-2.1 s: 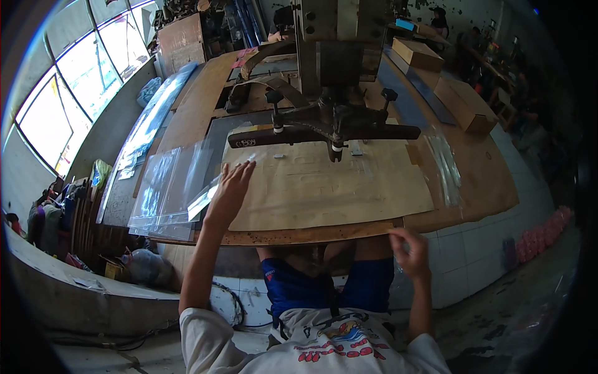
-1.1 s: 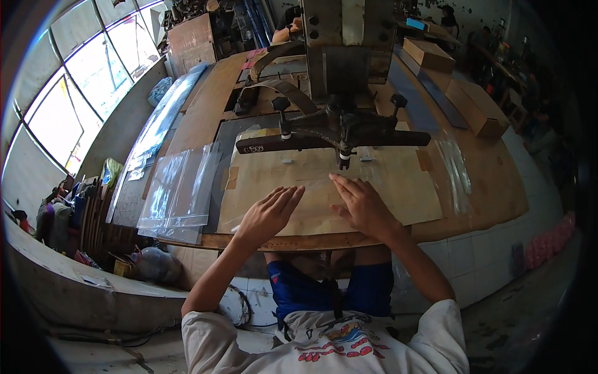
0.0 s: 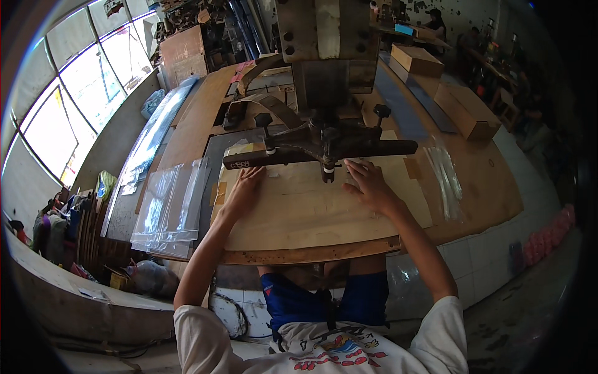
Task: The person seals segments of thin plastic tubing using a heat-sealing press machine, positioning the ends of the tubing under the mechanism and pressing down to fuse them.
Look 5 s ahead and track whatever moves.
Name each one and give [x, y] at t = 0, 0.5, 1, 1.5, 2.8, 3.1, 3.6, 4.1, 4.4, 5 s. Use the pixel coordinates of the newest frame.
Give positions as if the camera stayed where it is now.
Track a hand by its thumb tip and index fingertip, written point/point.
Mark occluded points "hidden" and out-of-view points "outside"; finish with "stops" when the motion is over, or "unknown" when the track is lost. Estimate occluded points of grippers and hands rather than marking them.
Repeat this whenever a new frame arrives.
clear plastic bag: [308, 185] [311, 189] [312, 189] [314, 191] [314, 191] stops
left hand: [258, 178]/[264, 162] [274, 181]/[273, 163] [281, 181]/[279, 161] [278, 185]/[277, 166] [278, 189]/[268, 165] [278, 190]/[269, 165] [279, 191]/[270, 165] [277, 191]/[268, 167] [276, 193]/[266, 170] [273, 195]/[268, 172]
right hand: [343, 185]/[350, 158] [346, 184]/[349, 165] [352, 179]/[357, 161] [358, 175]/[360, 161] [354, 173]/[360, 160] [353, 176]/[357, 158] [355, 178]/[356, 161] [359, 186]/[362, 164] [359, 187]/[363, 164] [358, 192]/[364, 168]

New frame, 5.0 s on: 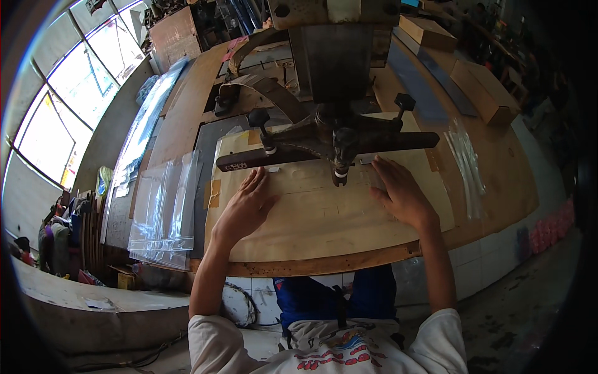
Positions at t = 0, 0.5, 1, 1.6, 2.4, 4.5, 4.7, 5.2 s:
right hand: [371, 187]/[377, 158] [371, 189]/[378, 159] [371, 188]/[377, 159] [446, 201]/[444, 195] [448, 203]/[446, 199] [449, 201]/[446, 198] [445, 198]/[442, 194] [350, 215]/[347, 201]

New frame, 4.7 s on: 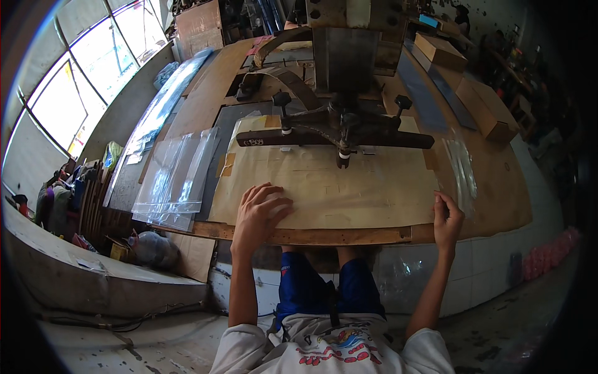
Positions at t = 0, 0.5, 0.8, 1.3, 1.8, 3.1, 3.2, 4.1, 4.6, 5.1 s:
thin clear plastic handle strip: [327, 200] [324, 201] [322, 202] [325, 200] [334, 170] [328, 164] stops
left hand: [290, 206]/[288, 197] [297, 202]/[293, 199] [294, 203]/[295, 198] [291, 198]/[297, 189] [298, 167]/[301, 162] [291, 163]/[301, 154] [291, 162]/[300, 154] [291, 162]/[299, 155] [290, 162]/[300, 155] [295, 166]/[301, 157]
right hand: [438, 195]/[435, 192] [350, 196]/[348, 184] [346, 202]/[347, 195] [353, 190]/[355, 184] [372, 172]/[367, 166] [358, 162]/[359, 158] stops

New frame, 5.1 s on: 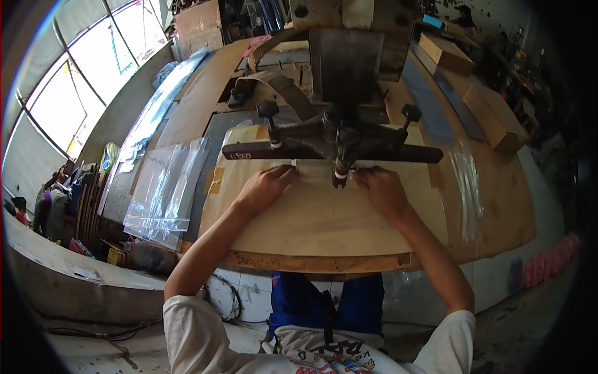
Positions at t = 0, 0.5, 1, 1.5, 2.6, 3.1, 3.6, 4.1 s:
right hand: [356, 177]/[359, 175] [360, 177]/[358, 172] [359, 177]/[358, 173] [356, 176]/[358, 174] [355, 174]/[358, 171] [381, 241]/[386, 220] [370, 260]/[397, 217] [383, 260]/[394, 217]

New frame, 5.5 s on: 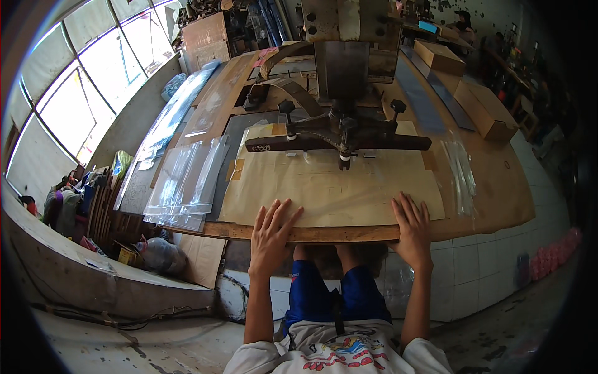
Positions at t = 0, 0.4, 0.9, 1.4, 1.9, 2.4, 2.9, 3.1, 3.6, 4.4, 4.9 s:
left hand: [288, 238]/[301, 205] [287, 238]/[300, 205] [287, 238]/[301, 204] [288, 236]/[301, 205] [310, 252]/[300, 204] [311, 230]/[296, 198] [302, 167]/[309, 153] [299, 161]/[304, 149] [298, 154]/[300, 148] [299, 159]/[300, 154] [298, 159]/[299, 155]

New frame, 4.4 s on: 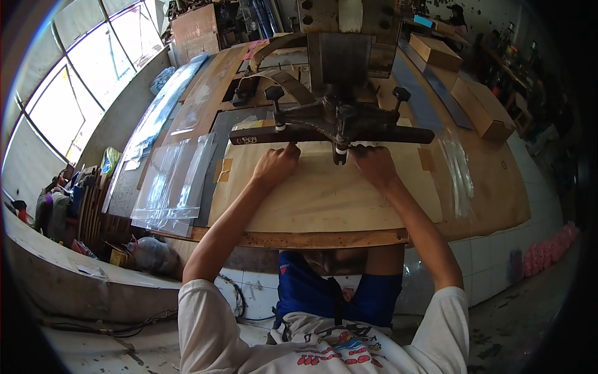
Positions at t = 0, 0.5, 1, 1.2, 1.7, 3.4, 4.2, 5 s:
clear plastic bag: [326, 177] [325, 176] [331, 194] [345, 240] [369, 240] hidden hidden hidden
thin clear plastic handle strip: [325, 165] [324, 165] [334, 215] [351, 290] [371, 294] hidden hidden hidden
left hand: [290, 156]/[290, 150] [289, 156]/[290, 152] [283, 200]/[286, 189] [298, 263]/[285, 259] [332, 263]/[305, 259] [391, 264]/[396, 249] unknown
right hand: [357, 152]/[355, 150] [356, 155]/[354, 150] [377, 192]/[377, 185] [396, 246]/[401, 238] [422, 256]/[427, 251] [527, 337]/[532, 331] [462, 283]/[460, 282] [449, 276]/[452, 281]

